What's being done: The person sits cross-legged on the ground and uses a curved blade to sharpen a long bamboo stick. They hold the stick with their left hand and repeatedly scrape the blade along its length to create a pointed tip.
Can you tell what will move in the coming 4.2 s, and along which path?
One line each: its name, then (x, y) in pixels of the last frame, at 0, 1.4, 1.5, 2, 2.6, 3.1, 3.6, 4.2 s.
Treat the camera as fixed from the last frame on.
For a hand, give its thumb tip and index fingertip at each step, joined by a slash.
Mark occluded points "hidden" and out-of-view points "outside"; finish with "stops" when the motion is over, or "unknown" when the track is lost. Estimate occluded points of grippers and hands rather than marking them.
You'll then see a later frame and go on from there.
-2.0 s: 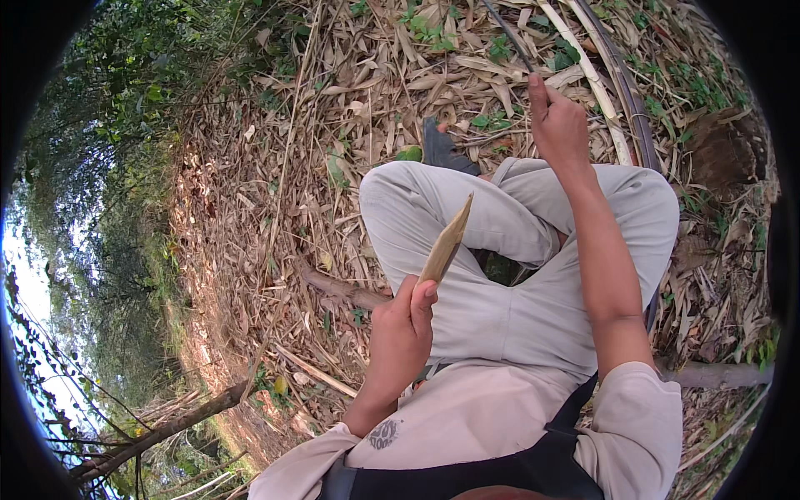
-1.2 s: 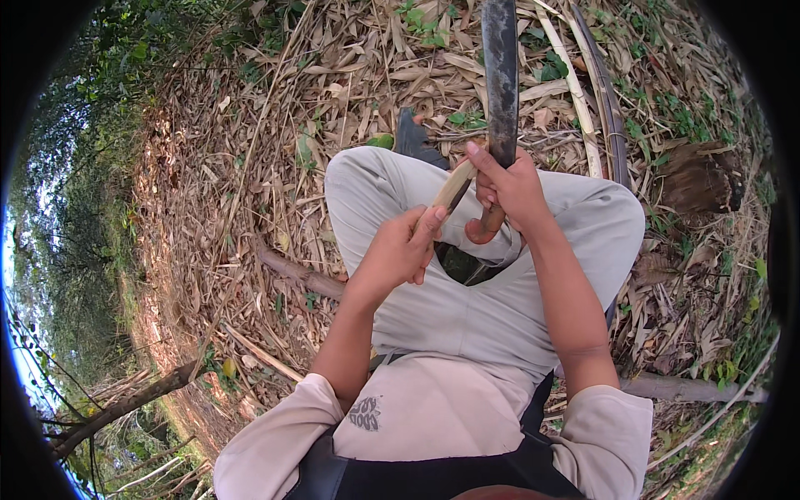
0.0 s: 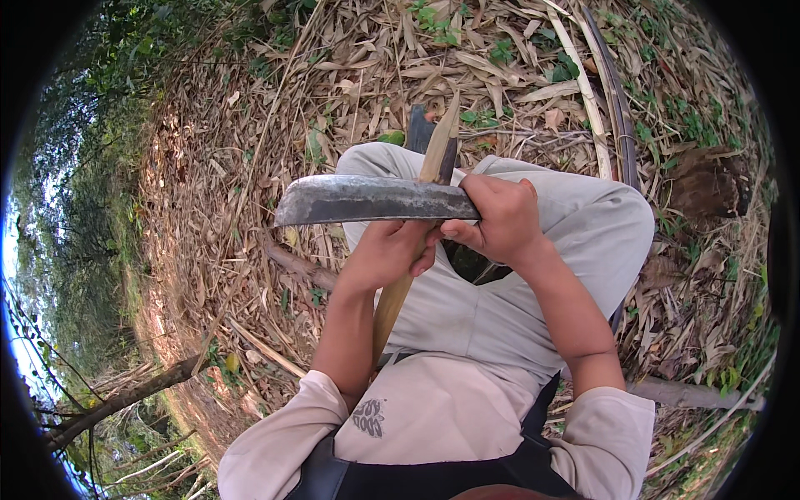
pointed bamboo stick: (396, 292) (399, 301) (399, 303) (390, 306) (389, 310) (382, 313) (371, 322) (380, 324)
curved machete with wooden handle: (419, 201) (415, 211) (418, 212) (453, 131) (418, 211) (406, 206) (452, 131) (391, 229)
left hand: (428, 202)/(441, 217) (426, 197)/(440, 232) (426, 196)/(441, 227) (424, 210)/(443, 222) (420, 222)/(433, 230) (414, 220)/(428, 227) (408, 233)/(423, 235) (413, 241)/(418, 248)
right hand: (433, 231)/(472, 200) (430, 239)/(482, 213) (430, 238)/(482, 211) (472, 168)/(500, 174) (425, 223)/(475, 202) (420, 230)/(466, 218) (458, 164)/(493, 175) (404, 255)/(452, 230)

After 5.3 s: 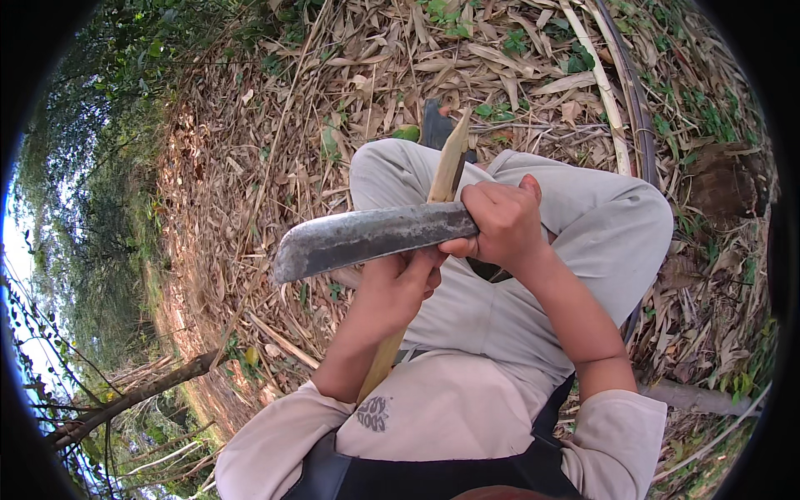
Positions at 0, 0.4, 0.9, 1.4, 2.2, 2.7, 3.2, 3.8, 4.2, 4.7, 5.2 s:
pointed bamboo stick: (399, 325) (393, 321) (399, 321) (394, 316) (396, 319) (401, 319) (368, 316) (403, 318) (391, 315) (403, 322) (384, 322)
curved machete with wooden handle: (419, 226) (455, 135) (410, 224) (425, 177) (518, 76) (418, 220) (520, 60) (428, 215) (497, 82) (428, 212) (502, 68)
left hand: (434, 237)/(444, 241) (432, 231)/(452, 223) (430, 229)/(441, 249) (421, 220)/(446, 215) (423, 228)/(452, 221) (431, 226)/(444, 244) (377, 212)/(411, 227) (428, 220)/(447, 243) (411, 213)/(440, 241) (434, 230)/(452, 253) (404, 223)/(431, 243)
right hand: (430, 243)/(480, 211) (477, 187)/(499, 195) (425, 249)/(473, 220) (446, 213)/(483, 206) (526, 132)/(521, 164) (430, 249)/(483, 218) (533, 110)/(528, 148) (438, 237)/(494, 205) (509, 127)/(523, 148) (439, 238)/(495, 207) (516, 118)/(523, 146)

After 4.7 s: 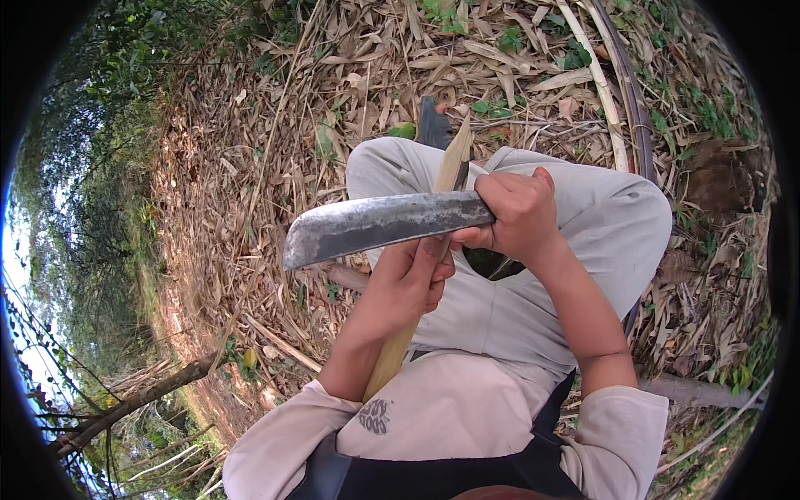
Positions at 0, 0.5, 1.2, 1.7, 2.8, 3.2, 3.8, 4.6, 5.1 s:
pointed bamboo stick: (405, 325) (386, 325) (392, 330) (397, 335) (400, 343) (379, 355) (391, 330) (385, 349) (253, 259)
curved machete with wooden handle: (428, 214) (500, 68) (450, 150) (419, 214) (421, 204) (515, 47) (441, 159) (497, 54) (533, 83)
left hand: (435, 232)/(452, 255) (404, 225)/(431, 244) (432, 235)/(445, 248) (437, 237)/(449, 252) (442, 237)/(452, 248) (405, 271)/(420, 277) (423, 234)/(439, 246) (417, 260)/(432, 274) (212, 147)/(240, 144)
right hand: (440, 240)/(495, 207) (515, 117)/(521, 145) (464, 179)/(505, 177) (432, 236)/(484, 213) (437, 228)/(485, 210) (520, 73)/(528, 113) (455, 186)/(490, 189) (507, 93)/(521, 134) (537, 107)/(527, 147)

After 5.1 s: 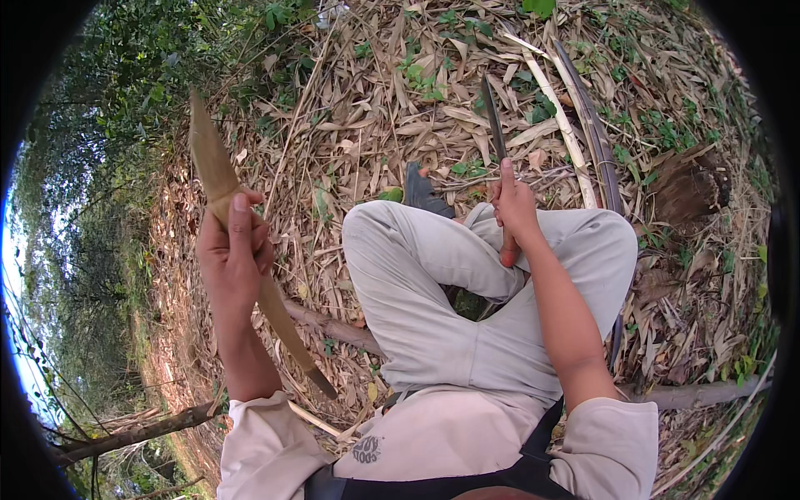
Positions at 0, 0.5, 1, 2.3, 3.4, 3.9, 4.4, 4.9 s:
pointed bamboo stick: (266, 295) (88, 194) (122, 113) (342, 234) (337, 228) (344, 230) (340, 240) (320, 301)
curved machete with wooden handle: (499, 140) (514, 137) (515, 144) (426, 178) (444, 151) (448, 158) (422, 165) (360, 268)
right hand: (504, 161)/(498, 199) (518, 154)/(507, 188) (513, 158)/(497, 185) (436, 195)/(454, 193) (451, 169)/(468, 171) (459, 170)/(476, 178) (429, 196)/(429, 173) (404, 254)/(391, 242)

